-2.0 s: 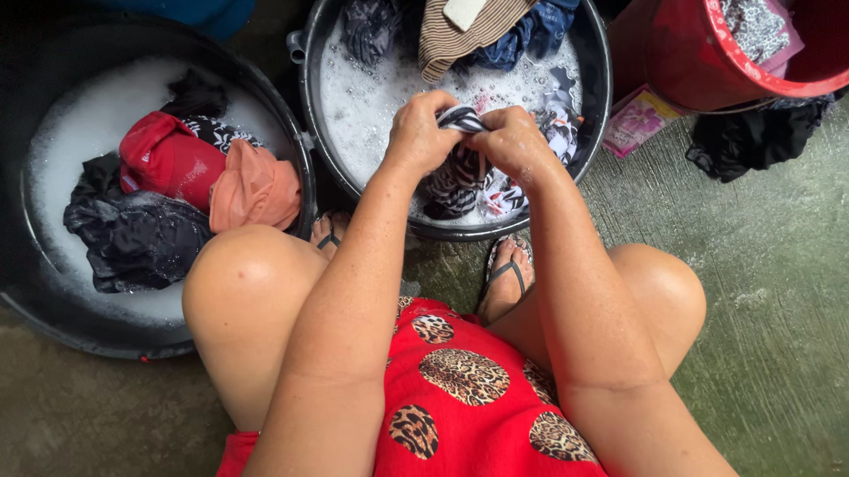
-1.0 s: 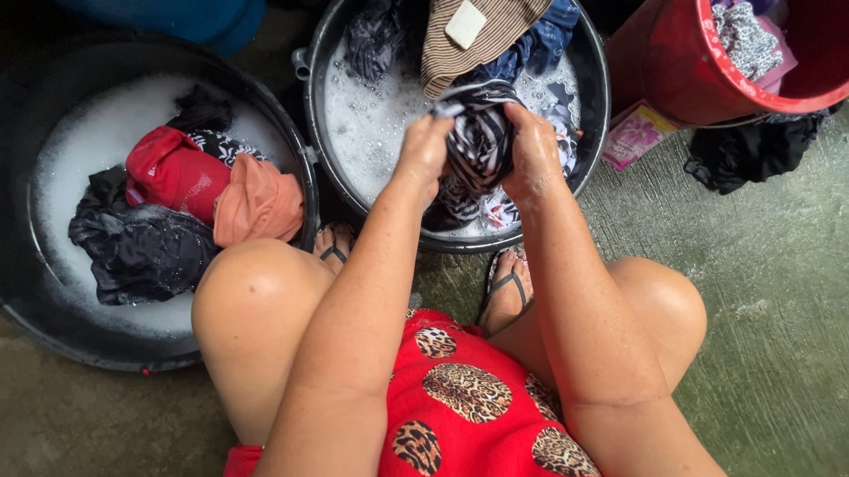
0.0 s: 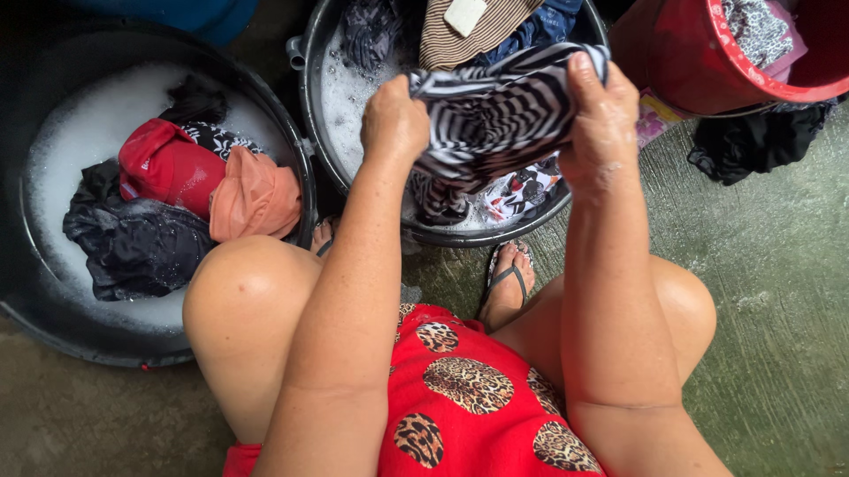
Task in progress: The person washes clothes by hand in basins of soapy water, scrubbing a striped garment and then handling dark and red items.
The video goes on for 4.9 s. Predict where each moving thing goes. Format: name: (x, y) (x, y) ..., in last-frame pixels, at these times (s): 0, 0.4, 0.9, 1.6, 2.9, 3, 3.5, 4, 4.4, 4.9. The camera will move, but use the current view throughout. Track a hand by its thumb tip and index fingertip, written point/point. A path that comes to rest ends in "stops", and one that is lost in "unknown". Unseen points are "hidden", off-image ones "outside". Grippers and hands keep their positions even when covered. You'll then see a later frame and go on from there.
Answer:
black-and-white striped garment: (491, 122) (485, 133) (469, 132) (464, 154) (433, 118) (440, 124) (477, 136) (480, 165) (506, 117) (413, 178)
left hand: (416, 102)/(417, 101) (449, 87)/(456, 85) (473, 77)/(477, 84) (455, 105)/(456, 97) (387, 76)/(403, 95) (399, 71)/(431, 109) (414, 53)/(437, 67) (476, 136)/(473, 118) (448, 140)/(461, 127) (481, 116)/(485, 124)
right hand: (578, 54)/(563, 62) (536, 103)/(541, 97) (449, 209)/(441, 182) (488, 129)/(479, 133) (469, 52)/(431, 73) (454, 83)/(434, 71) (547, 102)/(529, 113) (508, 127)/(489, 133) (595, 78)/(536, 76) (490, 125)/(468, 134)

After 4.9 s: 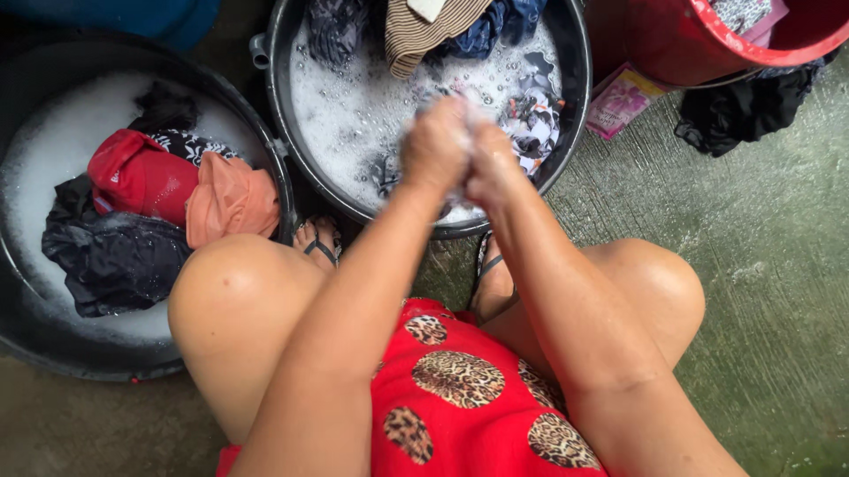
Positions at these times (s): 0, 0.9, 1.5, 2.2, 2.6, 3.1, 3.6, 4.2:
black-and-white striped garment: (398, 170) (459, 125) (452, 142) (452, 151) (423, 161) (458, 183) (453, 146) (412, 172)
tan pinstriped cloth: (428, 27) (428, 27) (428, 27) (428, 27) (428, 27) (428, 27) outside (373, 51)
left hand: (461, 101)/(466, 108) (416, 87)/(428, 95) (409, 151)/(408, 143) (429, 139)/(439, 123) (508, 127)/(484, 91) (449, 90)/(441, 98) (429, 69)/(408, 49) (343, 143)/(325, 146)
right hand: (472, 108)/(451, 119) (494, 101)/(492, 112) (474, 71)/(482, 80) (456, 98)/(454, 97) (467, 88)/(459, 102) (467, 101)/(457, 111) (471, 103)/(487, 86) (410, 142)/(418, 131)

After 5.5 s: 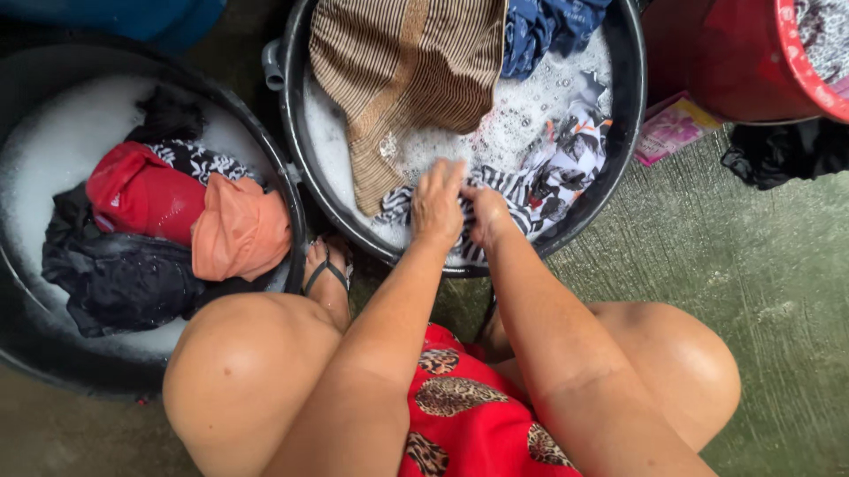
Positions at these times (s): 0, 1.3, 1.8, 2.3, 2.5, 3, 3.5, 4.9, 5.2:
black-and-white striped garment: (478, 199) (462, 206) (476, 234) (470, 236) (437, 220) (471, 206) (462, 221) (456, 222) (465, 213)
white soap bar: hidden (417, 135) (382, 184) (382, 184) (382, 184) (382, 184) (382, 184) (391, 167) (395, 164)
left hand: (447, 191)/(463, 159) (394, 98)/(384, 108) (472, 147)/(480, 149) (471, 151)/(466, 171) (510, 182)/(504, 180) (456, 127)/(469, 149) (470, 148)/(458, 160) (444, 141)/(441, 149) (441, 150)/(439, 153)
right hand: (461, 189)/(455, 188) (492, 163)/(464, 159) (497, 135)/(478, 135) (474, 164)/(464, 163) (484, 154)/(479, 140) (471, 151)/(477, 158) (460, 172)/(456, 172) (460, 189)/(461, 172) (471, 192)/(478, 195)

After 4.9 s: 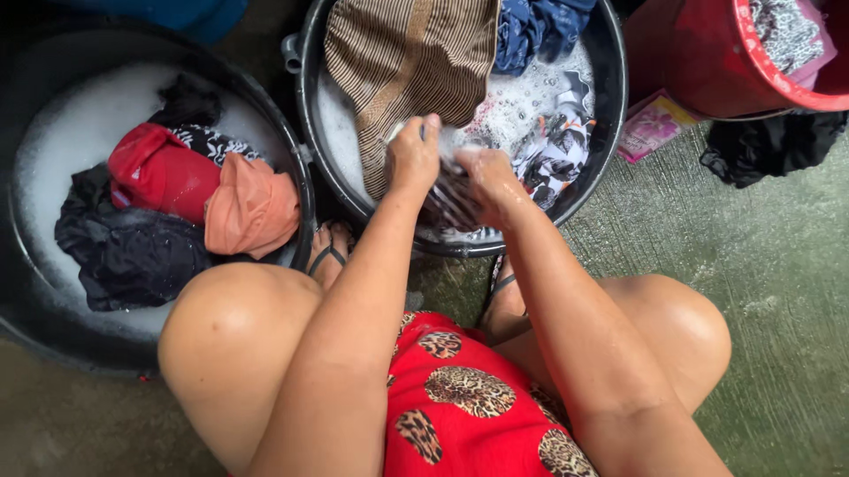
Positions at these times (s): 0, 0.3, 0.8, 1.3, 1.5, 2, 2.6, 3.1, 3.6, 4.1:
black-and-white striped garment: (454, 196) (462, 194) (459, 197) (453, 183) (452, 181) (437, 190) (427, 193) (429, 186) (474, 198) (472, 184)
white soap bar: (395, 133) (398, 136) (401, 139) (404, 142) (405, 143) hidden hidden hidden hidden (545, 169)
left hand: (443, 118)/(440, 129) (439, 131)/(437, 137) (409, 166)/(406, 155) (409, 164)/(399, 145) (406, 152)/(399, 132) (480, 131)/(471, 102) (477, 128)/(469, 108) (491, 153)/(484, 138) (479, 134)/(477, 130) (451, 123)/(462, 151)
right hand: (458, 164)/(458, 150) (467, 173)/(474, 178) (460, 202)/(464, 202) (464, 150)/(469, 147) (459, 147)/(465, 143) (484, 120)/(475, 105) (477, 139)/(463, 130) (476, 143)/(462, 139) (492, 168)/(472, 172) (508, 154)/(497, 156)

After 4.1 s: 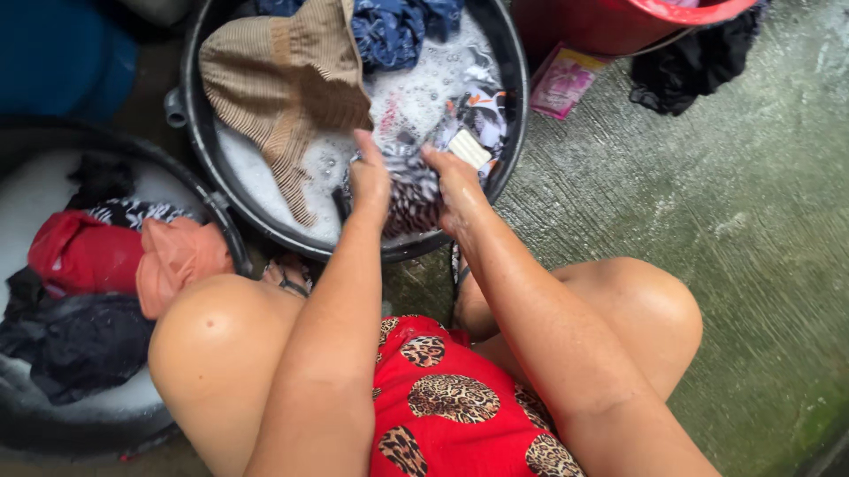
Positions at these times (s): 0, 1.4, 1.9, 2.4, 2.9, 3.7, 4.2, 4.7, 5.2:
black-and-white striped garment: (409, 189) (385, 197) (381, 171) (394, 215) (390, 178) (377, 174) (361, 197) (381, 199) (374, 154)
left hand: (371, 137)/(394, 158) (354, 148)/(360, 165) (322, 136)/(346, 181) (387, 153)/(393, 163) (365, 144)/(380, 152) (329, 159)/(345, 172) (410, 171)/(407, 176) (362, 159)/(361, 165) (360, 162)/(355, 158)
right hand: (431, 153)/(422, 157) (375, 157)/(377, 163) (363, 129)/(371, 126) (385, 153)/(385, 160) (398, 143)/(399, 147) (396, 116)/(386, 140) (396, 131)/(388, 146) (379, 160)/(376, 111) (381, 98)/(373, 96)

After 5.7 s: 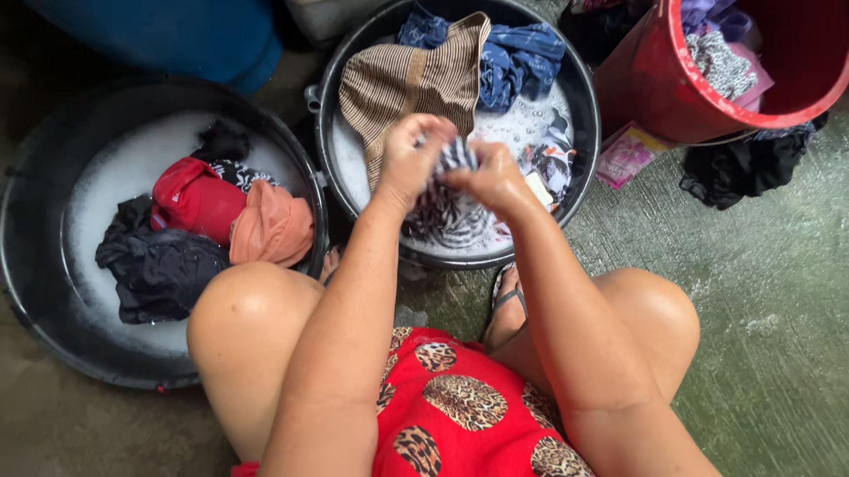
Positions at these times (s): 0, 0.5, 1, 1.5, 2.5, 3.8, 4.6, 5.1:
black-and-white striped garment: (448, 196) (438, 199) (453, 201) (455, 177) (458, 210) (463, 209) (462, 184) (464, 233)
left hand: (442, 135)/(441, 138) (490, 166)/(484, 161) (445, 140)/(445, 155) (417, 149)/(442, 174) (461, 143)/(460, 164) (467, 166)/(458, 167) (427, 171)/(436, 168) (488, 170)/(492, 169)
right hand: (448, 179)/(452, 159) (470, 159)/(467, 160) (466, 168)/(465, 160) (453, 144)/(449, 144) (471, 166)/(464, 170) (471, 148)/(462, 164) (496, 135)/(486, 143) (491, 170)/(481, 177)

